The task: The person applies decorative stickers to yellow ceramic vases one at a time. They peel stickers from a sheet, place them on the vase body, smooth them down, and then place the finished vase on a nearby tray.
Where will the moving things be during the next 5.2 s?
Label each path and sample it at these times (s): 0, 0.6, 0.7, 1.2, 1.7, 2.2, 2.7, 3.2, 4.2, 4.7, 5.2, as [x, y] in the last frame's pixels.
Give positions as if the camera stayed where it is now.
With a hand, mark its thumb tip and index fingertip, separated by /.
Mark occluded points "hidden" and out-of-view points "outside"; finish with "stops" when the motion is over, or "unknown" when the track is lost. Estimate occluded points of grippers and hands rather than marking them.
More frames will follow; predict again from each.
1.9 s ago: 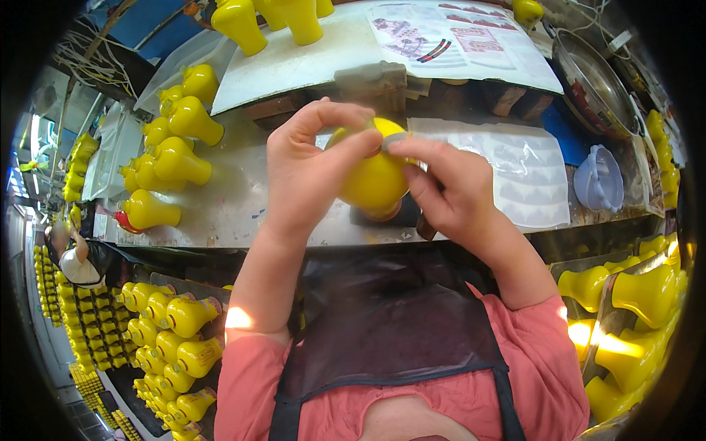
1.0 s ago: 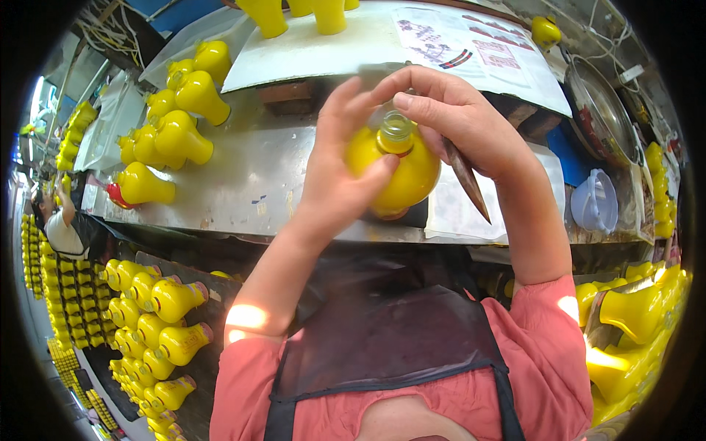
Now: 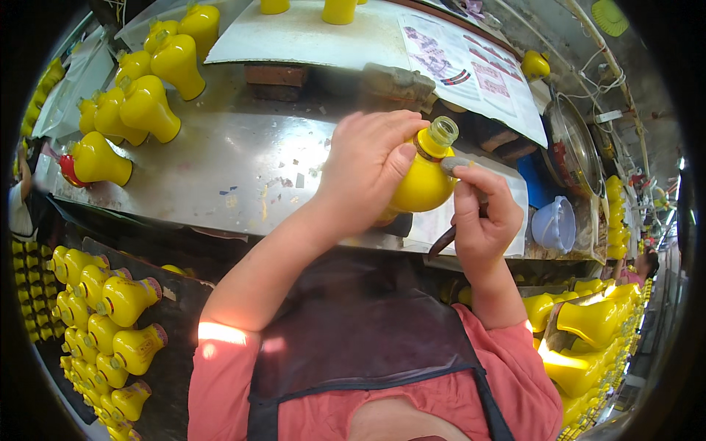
yellow ceramic vase: [417, 176] [440, 179] [436, 185] [218, 307] [160, 405] [143, 385] [130, 387] hidden hidden hidden hidden
yellow ceramic vase: [149, 107] [149, 107] [149, 107] [149, 107] [149, 107] [149, 107] [149, 107] [164, 106] [380, 141] [377, 145] [377, 147]
brown pointed scraper: [445, 239] [494, 177] [495, 170] [459, 127] [405, 91] [422, 111] [433, 174] [452, 224] [412, 222] [508, 176] [513, 109]
left hand: [409, 147]/[418, 121] [444, 163]/[448, 143] [452, 162]/[444, 147] [191, 288]/[183, 285] [138, 403]/[144, 410] [131, 393]/[134, 397] [103, 180]/[94, 170] [157, 96]/[155, 83] [387, 157]/[356, 111] [374, 158]/[346, 114] [376, 165]/[348, 121]
right hand: [456, 179]/[456, 169] [475, 125]/[452, 107] [469, 119]/[453, 107] [437, 73]/[414, 69] [376, 49]/[362, 55] [400, 73]/[388, 76] [391, 131]/[385, 139] [418, 176]/[409, 182] [402, 168]/[415, 136] [513, 133]/[513, 126] [510, 83]/[515, 80]

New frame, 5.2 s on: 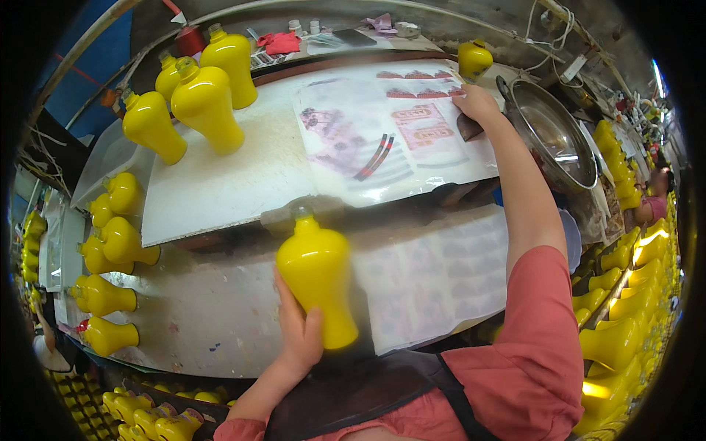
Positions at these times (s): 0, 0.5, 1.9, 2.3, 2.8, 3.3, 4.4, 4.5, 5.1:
yellow ceramic vase: [318, 279] [317, 278] [319, 265] [319, 256] [322, 261] [320, 274] stops
red patterned sticker strip: [424, 94] [448, 107] [474, 135] [516, 175] [409, 348] [407, 387] [341, 315] stops
brown pointed scraper: [469, 127] [494, 170] [495, 194] [539, 233] [497, 379] [483, 423] [416, 332] [415, 331] [414, 317]
left hand: [317, 307]/[279, 266] [317, 309]/[280, 265] [324, 297]/[278, 259] [331, 299]/[290, 260] [334, 321]/[306, 287] [352, 389]/[368, 376] [295, 319]/[293, 318] [295, 318]/[294, 317] [295, 316]/[298, 314]
right hand: [454, 99]/[459, 89] [487, 131]/[489, 132] [492, 161]/[494, 177] [534, 179]/[530, 188] [444, 338]/[455, 339] [436, 389]/[445, 384] [380, 294]/[388, 305] [379, 293]/[387, 305] [392, 276]/[393, 268]

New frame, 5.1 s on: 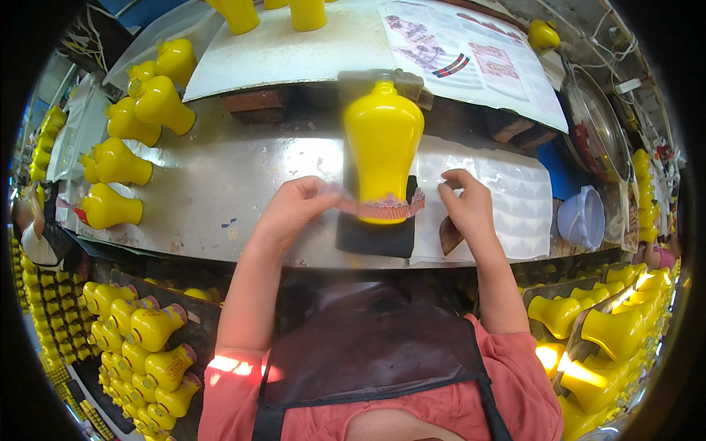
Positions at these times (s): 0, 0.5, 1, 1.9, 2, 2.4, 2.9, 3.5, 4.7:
brown pointed scraper: [450, 235] [422, 255] [418, 256] [420, 257] [420, 256] [419, 256] [425, 248] [385, 204] [387, 279]
left hand: [337, 193]/[338, 195] [373, 208]/[354, 163] [365, 200]/[351, 161] [370, 203]/[351, 162] [371, 204]/[351, 162] [375, 202]/[353, 164] [373, 203]/[354, 164] [379, 208]/[356, 161] [371, 239]/[358, 194]
right hand: [440, 184]/[440, 179] [399, 205]/[415, 156] [404, 203]/[415, 155] [396, 203]/[416, 153] [395, 203]/[417, 153] [394, 205]/[416, 154] [419, 183]/[421, 160] [406, 200]/[394, 184] [389, 248]/[407, 194]

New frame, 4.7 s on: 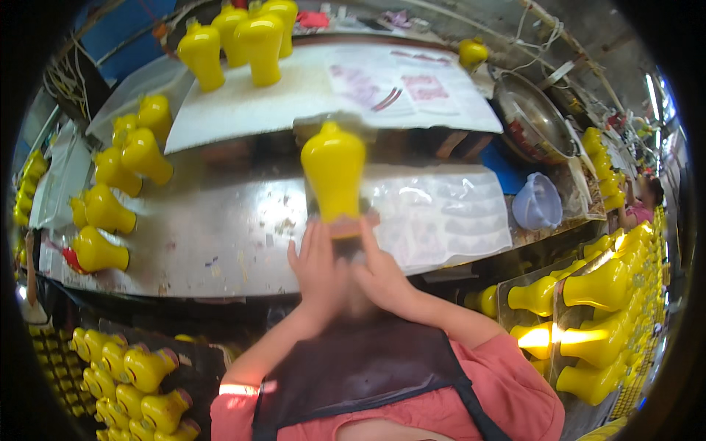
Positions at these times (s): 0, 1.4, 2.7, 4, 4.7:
red patterned sticker strip: [344, 227] [350, 217] [352, 219] [356, 225] [359, 224]
brown pointed scraper: [360, 293] [368, 259] [394, 249] [393, 269] [391, 260]
left hand: [339, 260]/[322, 222] [346, 253]/[319, 215] [353, 221]/[346, 182] [333, 227]/[320, 190] [344, 225]/[315, 187]
right hand: [357, 264]/[365, 216] [349, 226]/[371, 170] [366, 226]/[372, 169] [372, 224]/[374, 232] [367, 212]/[361, 202]

